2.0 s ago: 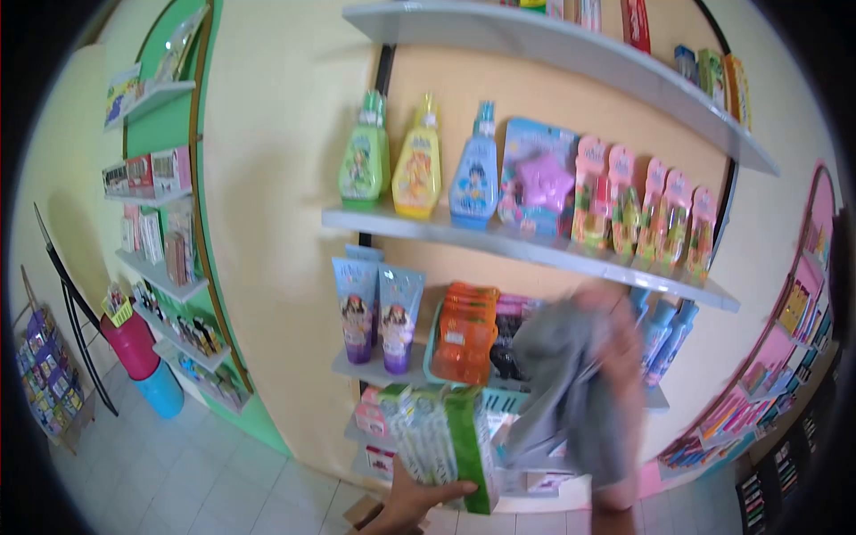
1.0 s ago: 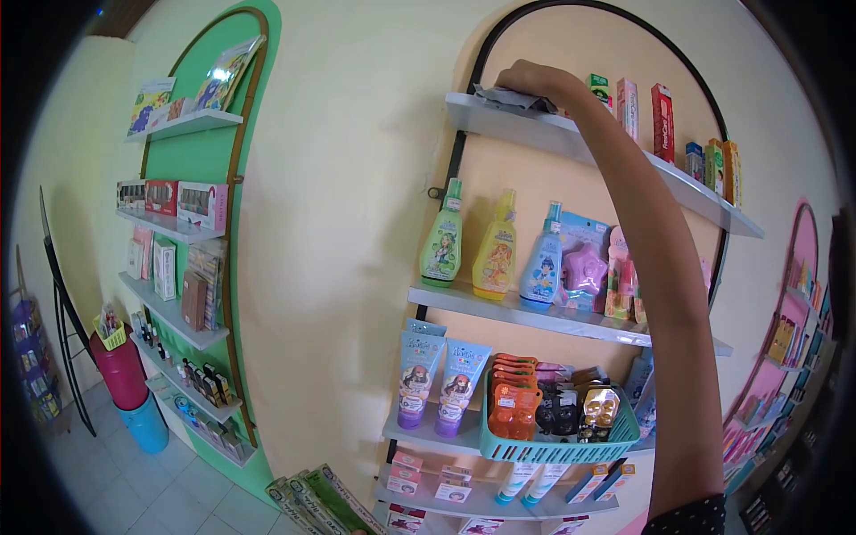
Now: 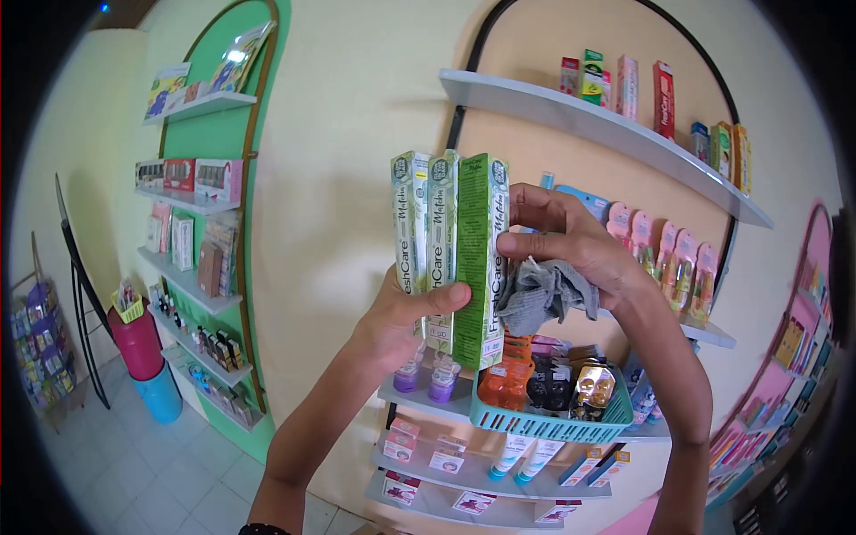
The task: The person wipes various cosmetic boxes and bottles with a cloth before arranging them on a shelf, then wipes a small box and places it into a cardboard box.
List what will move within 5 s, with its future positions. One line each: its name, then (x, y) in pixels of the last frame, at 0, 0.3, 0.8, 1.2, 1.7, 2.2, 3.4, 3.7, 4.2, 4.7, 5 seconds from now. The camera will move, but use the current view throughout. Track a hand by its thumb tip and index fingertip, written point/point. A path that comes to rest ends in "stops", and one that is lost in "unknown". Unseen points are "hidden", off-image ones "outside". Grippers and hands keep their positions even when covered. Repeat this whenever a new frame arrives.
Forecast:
gray cloth: (546, 294) (581, 82) (552, 53) (554, 68) (559, 68) (556, 67) (547, 330) (641, 177) (729, 152) (738, 183) (731, 181)
green and white FreshCare box: (481, 261) (534, 47) (524, 41) (528, 39) (528, 37) (523, 40) (523, 48) stops
green and white FreshCare box: (411, 241) (350, 204) (287, 262) (291, 266) (286, 266) (294, 266) (445, 259) (469, 90) (486, 32) (492, 43) (492, 42)
green and white FreshCare box: (443, 243) (392, 205) (322, 261) (325, 265) (321, 265) (329, 265) (488, 266) (583, 134) (687, 108) (698, 142) (690, 141)
left hand: (465, 288)/(475, 243) (422, 237)/(417, 210) (345, 289)/(338, 263) (349, 290)/(343, 264) (344, 291)/(337, 263) (351, 290)/(345, 264) (484, 304)/(481, 275) (488, 86)/(498, 107) (501, 48)/(487, 42) (504, 58)/(490, 63) (517, 43)/(490, 42)
right hand: (499, 245)/(487, 214) (560, 35)/(555, 30) (525, 35)/(526, 48) (528, 51)/(531, 57) (531, 50)/(535, 55) (527, 50)/(531, 59) (503, 284)/(519, 232) (616, 115)/(614, 99) (718, 91)/(715, 73) (730, 128)/(730, 110) (721, 124)/(724, 106)

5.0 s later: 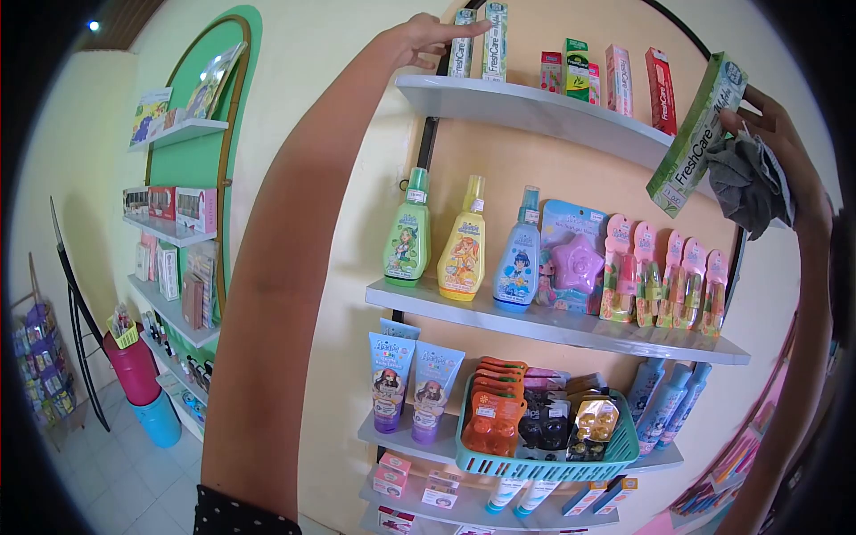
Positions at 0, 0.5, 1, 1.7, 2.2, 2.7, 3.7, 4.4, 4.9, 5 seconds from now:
gray cloth: (748, 181) (757, 189) (755, 193) (756, 193) (758, 196) (760, 196) (721, 124) (520, 31) (519, 37) (529, 37)
green and white FreshCare box: (461, 43) (463, 38) (462, 39) (461, 40) (465, 41) (468, 41) (468, 43) (443, 45) (454, 45) (457, 45)
green and white FreshCare box: (697, 135) (707, 143) (706, 147) (707, 150) (710, 153) (712, 153) (656, 87) (492, 43) stops
left hand: (488, 39)/(461, 44) (503, 53)/(495, 53) (498, 64)/(486, 59) (497, 57)/(486, 56) (507, 61)/(492, 57) (497, 60)/(486, 61) (466, 61)/(459, 67) (416, 57)/(408, 43) (478, 65)/(453, 46) (475, 66)/(453, 49)
right hand: (734, 111)/(732, 91) (741, 119)/(735, 98) (739, 122)/(736, 105) (744, 122)/(744, 103) (745, 128)/(743, 107) (740, 131)/(745, 109) (701, 52)/(678, 52) (503, 6)/(505, 14) (505, 4)/(506, 10) outside/(511, 4)

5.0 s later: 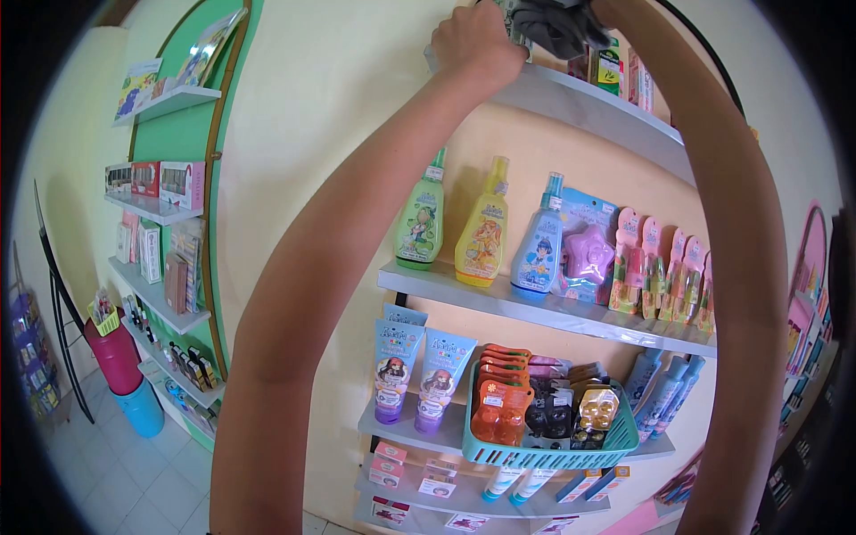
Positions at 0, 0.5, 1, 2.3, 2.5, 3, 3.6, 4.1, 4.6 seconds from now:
gray cloth: (558, 25) (669, 65) (634, 86) (545, 520) (539, 533) outside outside outside outside
green and white FreshCare box: (498, 21) (513, 22) (552, 23) hidden hidden hidden hidden hidden hidden
small green and yellow box: (606, 67) (606, 67) (605, 44) (525, 507) (523, 508) outside outside outside outside
left hand: (513, 45)/(489, 25) (523, 46)/(490, 25) (511, 127)/(489, 75) (528, 528)/(531, 517) (517, 521)/(528, 512) outside/(535, 528) outside outside outside
right hand: outside (620, 19)/(646, 26) (604, 47)/(633, 34) outside/(537, 534) outside outside outside outside outside

